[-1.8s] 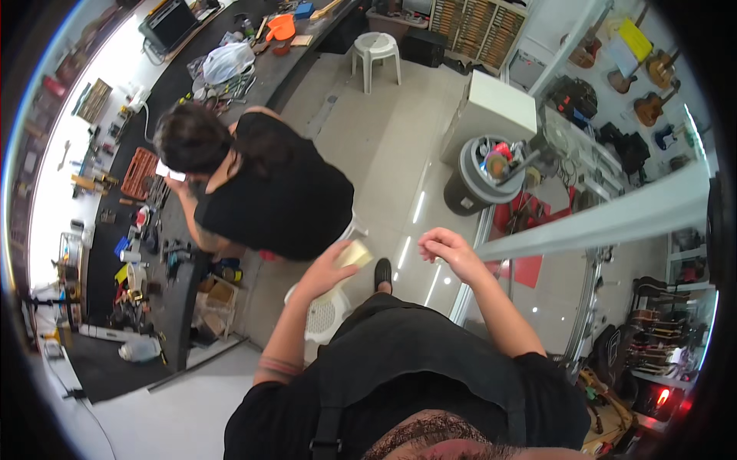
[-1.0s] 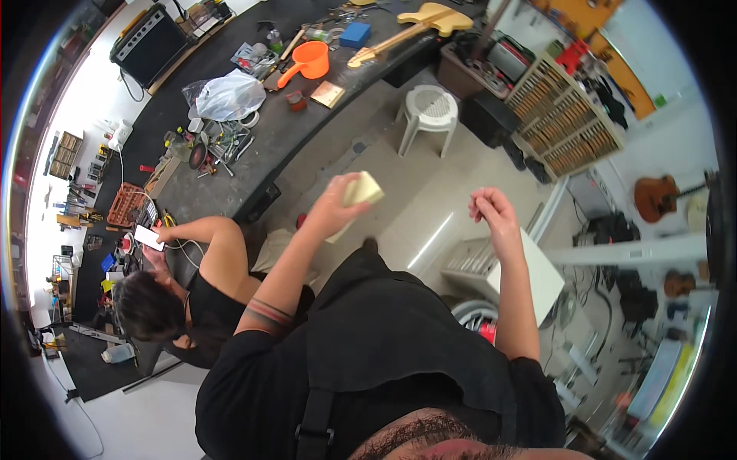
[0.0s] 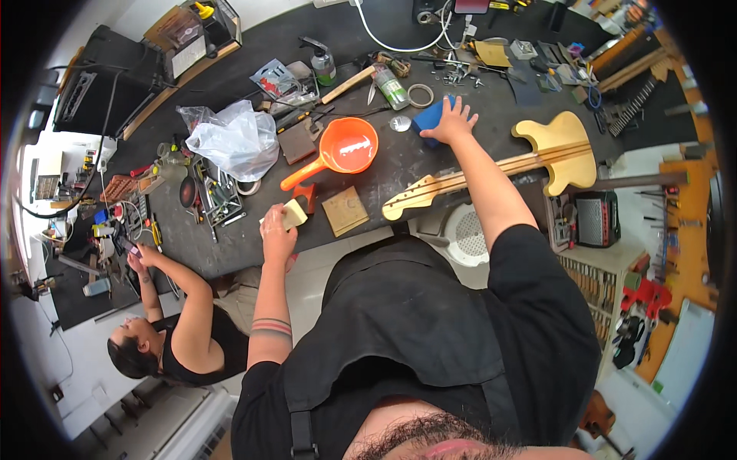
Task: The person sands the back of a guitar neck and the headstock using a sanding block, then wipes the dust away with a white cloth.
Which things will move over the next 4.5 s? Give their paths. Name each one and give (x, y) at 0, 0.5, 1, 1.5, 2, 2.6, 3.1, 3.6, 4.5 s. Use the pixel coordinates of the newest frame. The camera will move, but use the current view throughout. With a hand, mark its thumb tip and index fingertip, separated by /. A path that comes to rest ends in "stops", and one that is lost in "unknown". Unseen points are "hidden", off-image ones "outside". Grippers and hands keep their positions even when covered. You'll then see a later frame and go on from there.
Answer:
blue foam block: (433, 120) (438, 125) (342, 291) (322, 335) (335, 347) (364, 344) (385, 281) (425, 182) (419, 189)
left hand: (291, 229)/(282, 208) (304, 240)/(281, 223) (325, 294)/(329, 269) (331, 338)/(299, 331) (348, 330)/(332, 307) (281, 376)/(260, 350) (399, 293)/(360, 270) (434, 209)/(431, 176) (432, 211)/(424, 182)
right hand: (426, 130)/(446, 97) (431, 128)/(441, 103) (383, 307)/(333, 271) (375, 341)/(353, 345) (368, 376)/(329, 368) (354, 346)/(336, 329) (398, 287)/(376, 254) (477, 180)/(466, 171) (475, 146)/(465, 144)

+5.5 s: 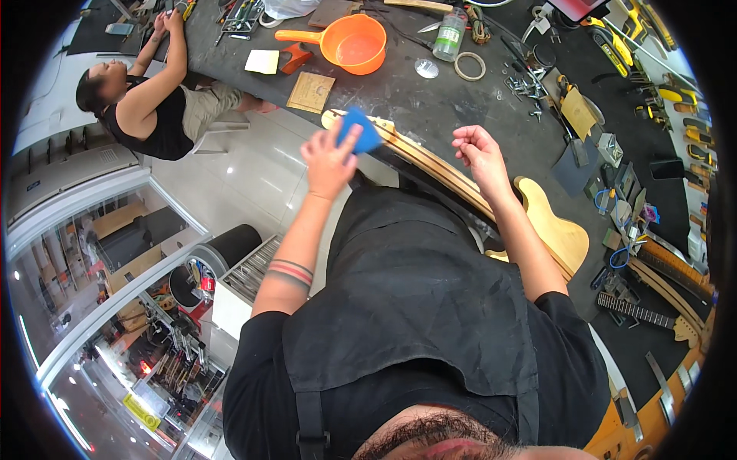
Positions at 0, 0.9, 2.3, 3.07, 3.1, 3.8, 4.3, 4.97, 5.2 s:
blue foam block: (359, 130) (335, 111) (482, 111) stops
white plastic stool: hidden hidden (448, 243) (446, 265) (442, 258) (430, 238) hidden hidden hidden
left hand: (348, 156)/(358, 126) (332, 136)/(334, 103) (292, 99)/(289, 95) (276, 120)/(269, 111) (273, 120)/(266, 111) (279, 95)/(277, 93) (460, 170)/(470, 169) (517, 286)/(521, 290) (512, 286)/(515, 292)
right hand: (460, 144)/(453, 134) (454, 146)/(446, 136) (420, 255)/(425, 249) (413, 235)/(418, 231) (409, 234)/(415, 230) (426, 212)/(425, 210) (455, 268)/(456, 263) (439, 384)/(442, 382) (444, 375)/(446, 373)

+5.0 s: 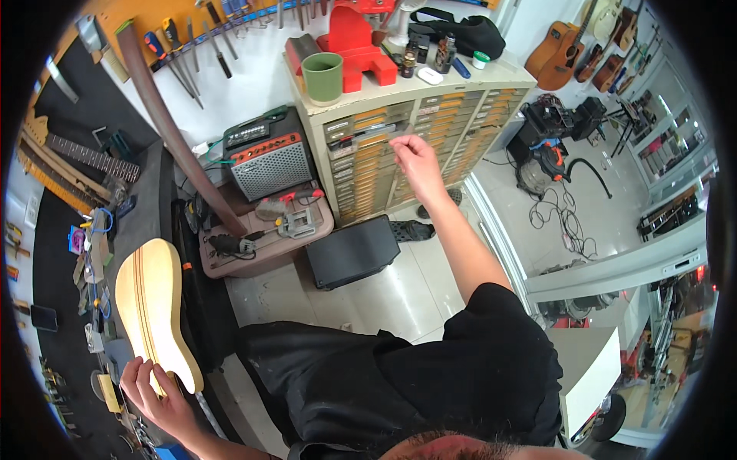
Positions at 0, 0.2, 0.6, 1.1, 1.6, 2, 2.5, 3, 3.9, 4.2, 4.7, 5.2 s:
dark grey sanding block: hidden hidden hidden hidden (110, 360) (111, 368) outside (211, 454) (243, 307) (253, 309) (302, 315) (304, 309)
left hand: (149, 372)/(144, 366) (156, 375)/(151, 368) (190, 447)/(183, 446) outside outside outside outside (232, 450)/(203, 459) (256, 321)/(230, 306) (254, 317)/(246, 305) (312, 326)/(299, 309) (317, 326)/(279, 299)
right hand: (391, 146)/(385, 146) (378, 159)/(374, 158) (233, 239)/(229, 240) (174, 409)/(172, 409) (116, 361)/(103, 354) (109, 372)/(103, 360) outside (251, 423)/(230, 414) (335, 267)/(331, 264) (292, 324)/(278, 302) (326, 256)/(317, 267) (302, 322)/(287, 311)

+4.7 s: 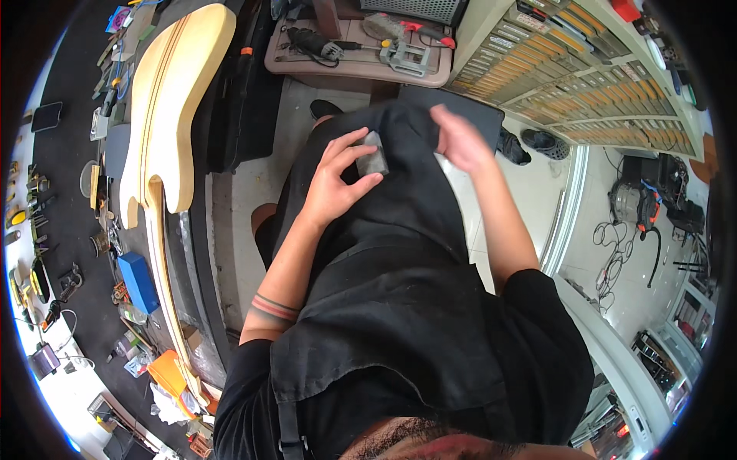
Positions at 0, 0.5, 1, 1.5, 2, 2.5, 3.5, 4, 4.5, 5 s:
dark grey sanding block: (371, 155) (379, 151) (387, 146) (353, 132) (350, 133) (364, 132) (369, 133) (399, 130) (363, 175) (278, 218)
dark sandpaper strip with tan backing: hidden hidden hidden hidden hidden (562, 139) (575, 144) (542, 127) (375, 158) (290, 204)
shallow beige cabinet drawer: hidden hidden hidden hidden (572, 109) (572, 130) stops
left hand: (374, 174)/(371, 146) (377, 177)/(355, 121) (388, 158)/(367, 114) (347, 137)/(341, 107) (345, 135)/(335, 111) (362, 136)/(352, 109) (372, 141)/(353, 108) (407, 160)/(385, 105) (381, 212)/(349, 173) (315, 246)/(254, 222)
right hand: (434, 108)/(415, 112) (362, 161)/(353, 140) (406, 147)/(393, 134) (536, 134)/(531, 129) (572, 103)/(569, 99) (571, 156)/(564, 150) (578, 144)/(582, 148) (542, 137)/(540, 115) (375, 162)/(364, 134) (296, 231)/(267, 205)

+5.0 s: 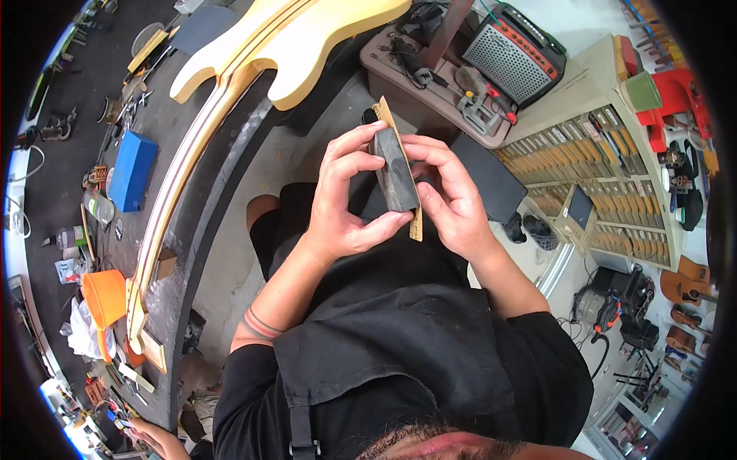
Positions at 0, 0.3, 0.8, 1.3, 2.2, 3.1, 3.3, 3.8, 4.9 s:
dark grey sanding block: (395, 169) (387, 171) (393, 168) (406, 153) (526, 149) (462, 132) (449, 120) (298, 179) (208, 251)
dark sandpaper strip with tan backing: (405, 164) (399, 169) (407, 175) (409, 171) (520, 167) (462, 151) (460, 141) (322, 177) (240, 224)
left hand: (405, 214)/(378, 159) (400, 216)/(375, 158) (403, 215)/(380, 155) (410, 205)/(401, 145) (519, 158)/(528, 136) (462, 149)/(454, 114) (450, 150)/(443, 111) (305, 215)/(282, 163) (227, 274)/(192, 232)
right hand: (413, 187)/(401, 150) (407, 198)/(396, 150) (410, 205)/(400, 151) (407, 195)/(417, 149) (534, 179)/(554, 166) (552, 202)/(554, 198) (545, 176)/(543, 170) (305, 199)/(324, 184) (212, 253)/(216, 242)

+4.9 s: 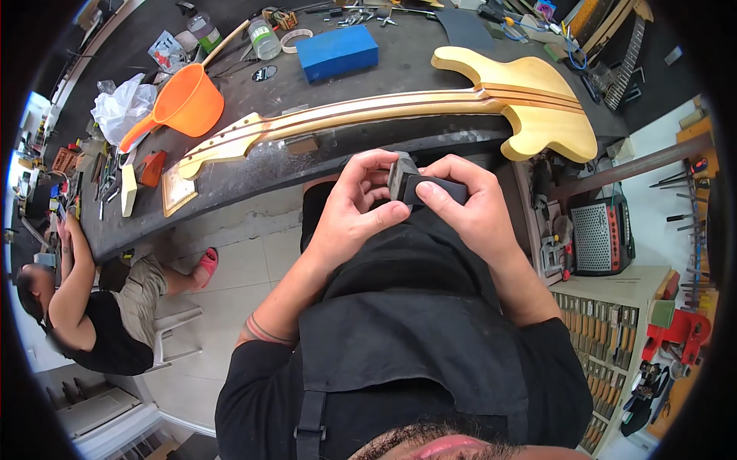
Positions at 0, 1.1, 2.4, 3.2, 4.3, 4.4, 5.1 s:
dark grey sanding block: (402, 181) (309, 164) (342, 140) (343, 155) (362, 151) (366, 152) (338, 129)
dark sandpaper strip with tan backing: (435, 190) (341, 163) (349, 151) (348, 151) (356, 160) (359, 162) (343, 142)
left hand: (408, 211)/(393, 155) (337, 195)/(298, 152) (310, 153)/(315, 141) (282, 150)/(308, 140) (320, 136)/(333, 136) (322, 139)/(335, 140) (314, 142)/(291, 130)
right hand: (418, 188)/(420, 184) (326, 178)/(332, 169) (363, 141)/(377, 133) (377, 129)/(384, 131) (379, 178)/(378, 146) (384, 182)/(380, 146) (374, 149)/(384, 136)

